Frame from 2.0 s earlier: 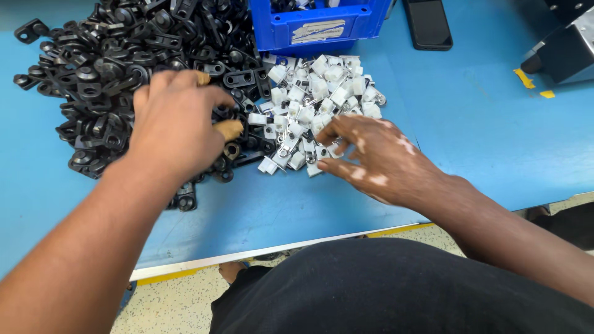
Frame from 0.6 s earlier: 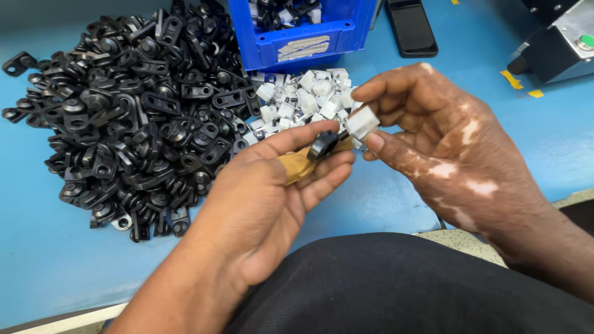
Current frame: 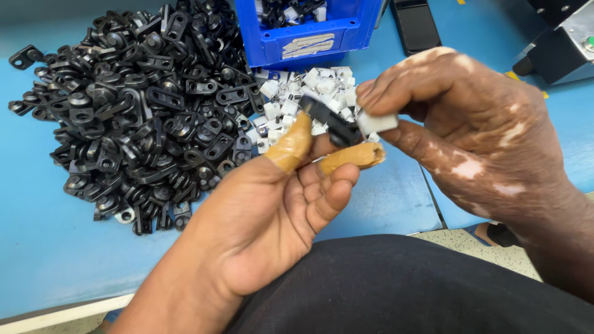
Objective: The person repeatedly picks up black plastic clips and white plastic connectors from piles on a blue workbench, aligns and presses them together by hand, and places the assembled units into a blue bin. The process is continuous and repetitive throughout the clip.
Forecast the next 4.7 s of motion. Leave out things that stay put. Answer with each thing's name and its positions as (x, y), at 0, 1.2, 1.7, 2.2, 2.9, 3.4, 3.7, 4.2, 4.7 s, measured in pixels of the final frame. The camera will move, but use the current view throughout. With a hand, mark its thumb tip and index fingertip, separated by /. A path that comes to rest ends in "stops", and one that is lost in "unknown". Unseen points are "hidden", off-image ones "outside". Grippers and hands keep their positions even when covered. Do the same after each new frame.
black plastic clip: (331, 121) (359, 110) (362, 112) (369, 95) (372, 44) (351, 113) (357, 114) (338, 109) hidden
white plastic connector: (376, 122) (364, 54) (394, 53) (417, 52) (432, 42) (380, 101) (381, 95) (365, 98) (366, 137)
left hand: (296, 117)/(341, 135) (334, 97)/(339, 47) (339, 73)/(341, 37) (339, 101)/(346, 64) (331, 78)/(330, 37) (346, 79)/(349, 3) (353, 86)/(348, 26) (343, 58)/(332, 8) (235, 83)/(250, 59)
right hand: (387, 138)/(387, 106) (357, 67)/(348, 32) (362, 86)/(386, 38) (394, 94)/(421, 66) (400, 60)/(394, 40) (343, 129)/(381, 57) (326, 122)/(382, 38) (346, 134)/outside (357, 141)/(353, 104)

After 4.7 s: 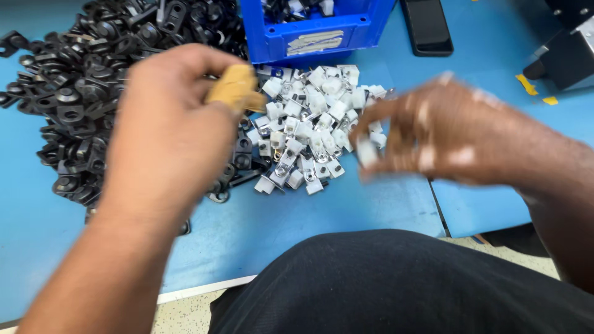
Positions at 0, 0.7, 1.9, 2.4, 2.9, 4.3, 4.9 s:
black plastic clip: hidden hidden (286, 164) (339, 144) (364, 118) (383, 96) (359, 121)
white plastic connector: hidden (383, 113) (392, 125) (395, 101) (378, 95) (447, 64) (387, 110)
left hand: (236, 96)/(252, 72) (189, 126)/(206, 102) (269, 158)/(283, 142) (310, 136)/(329, 130) (330, 123)/(346, 98) (339, 111)/(337, 77) (342, 94)/(340, 40)
right hand: (358, 155)/(355, 117) (402, 125)/(405, 105) (388, 139)/(389, 120) (404, 112)/(396, 85) (391, 113)/(383, 83) (410, 104)/(415, 83) (375, 140)/(397, 85)

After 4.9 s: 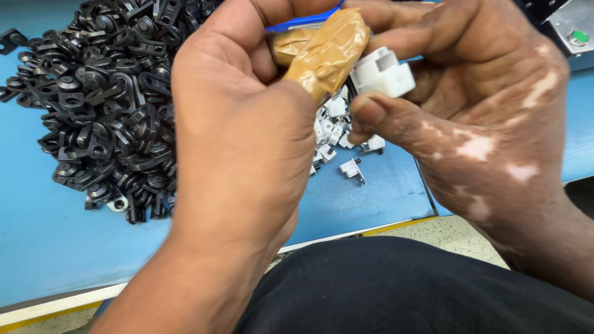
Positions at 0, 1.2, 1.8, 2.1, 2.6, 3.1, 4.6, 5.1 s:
black plastic clip: hidden hidden hidden (305, 152) (326, 129) (326, 127) (318, 127) (315, 130)
white plastic connector: (350, 169) (350, 169) (360, 176) (372, 115) (371, 83) (371, 89) (366, 96) (365, 97)
left hand: (335, 58)/outside (282, 189)/(270, 172) (245, 89)/(235, 83) (295, 136)/(308, 116) (297, 123)/(317, 111) (294, 133)/(314, 111) (282, 136)/(300, 115) (282, 136)/(299, 118)
right hand: (370, 102)/(392, 44) (373, 110)/(361, 60) (360, 189)/(355, 175) (369, 138)/(366, 102) (382, 87)/(386, 49) (380, 96)/(384, 60) (375, 106)/(378, 72) (377, 107)/(379, 75)

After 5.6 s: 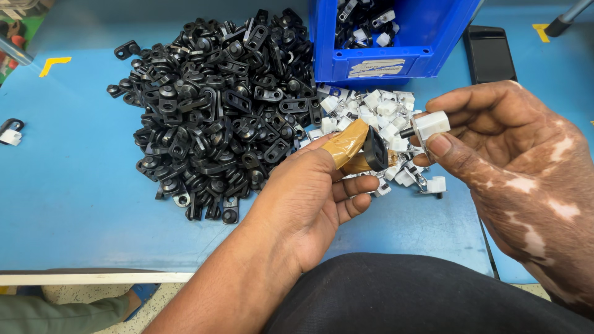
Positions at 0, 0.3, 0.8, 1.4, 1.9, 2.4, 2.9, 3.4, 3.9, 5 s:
black plastic clip: (375, 149) (374, 150) (377, 148) (374, 150) (360, 156) (361, 150) (364, 150) (363, 151) (363, 156) (360, 149)
white plastic connector: (430, 126) (428, 127) (427, 127) (417, 128) (395, 129) (395, 121) (396, 119) (398, 119) (397, 123) (394, 116)
left hand: (347, 148)/(362, 137) (348, 142)/(365, 138) (349, 147)/(366, 136) (346, 147)/(362, 133) (337, 155)/(355, 139) (334, 156)/(353, 136) (339, 152)/(358, 138) (339, 155)/(357, 133) (334, 162)/(357, 140) (336, 143)/(355, 136)
right hand: (437, 139)/(441, 109) (433, 141)/(438, 108) (433, 143)/(434, 109) (422, 147)/(424, 113) (401, 146)/(401, 111) (399, 138)/(399, 103) (403, 139)/(403, 105) (406, 138)/(403, 102) (402, 139)/(403, 104) (403, 137)/(401, 100)

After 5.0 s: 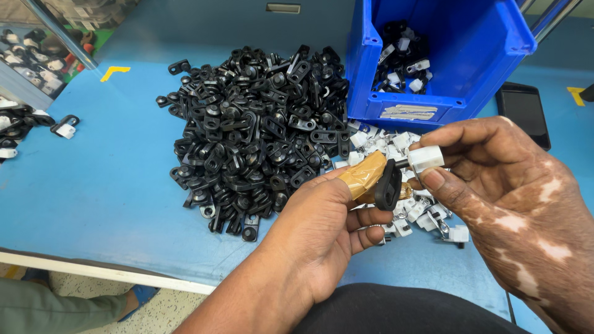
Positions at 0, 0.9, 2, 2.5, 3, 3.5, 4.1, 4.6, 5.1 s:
white plastic connector: (425, 159) (438, 155) (436, 158) (437, 158) (439, 157) (438, 158) (433, 158) stops
left hand: (366, 176)/(385, 172) (364, 191)/(389, 171) (364, 193)/(389, 174) (371, 190)/(394, 169) (371, 182)/(392, 165) stops
right hand: (432, 179)/(433, 144) (442, 169)/(446, 139) (442, 171)/(442, 142) (443, 172)/(443, 143) (444, 174)/(446, 142) (443, 175)/(444, 142) (438, 173)/(439, 143) (439, 176)/(437, 145) (437, 178)/(437, 143)

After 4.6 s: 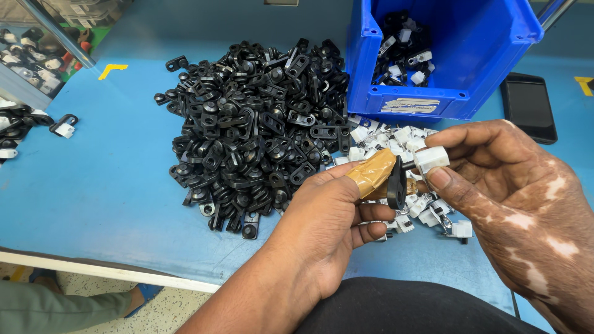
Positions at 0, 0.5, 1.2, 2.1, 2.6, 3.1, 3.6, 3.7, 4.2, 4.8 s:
black plastic clip: (396, 183) (395, 183) (380, 187) (371, 189) (367, 171) (360, 170) (349, 171) (348, 171) (342, 171) (341, 176)
white plastic connector: (431, 161) (430, 161) (420, 164) (410, 161) (413, 151) (401, 151) (387, 150) (386, 151) (380, 152) (367, 156)
left hand: (368, 183)/(389, 170) (367, 186)/(390, 169) (358, 179)/(375, 172) (349, 186)/(365, 176) (341, 179)/(358, 156) (335, 175)/(352, 156) (323, 179)/(340, 159) (322, 178)/(339, 158) (316, 187)/(333, 160) (315, 192)/(333, 166)
right hand: (437, 176)/(436, 145) (435, 179)/(436, 143) (424, 180)/(424, 146) (416, 176)/(416, 144) (419, 166)/(418, 137) (406, 165)/(405, 136) (391, 164)/(391, 136) (392, 165)/(390, 136) (387, 168)/(383, 137) (371, 174)/(367, 142)

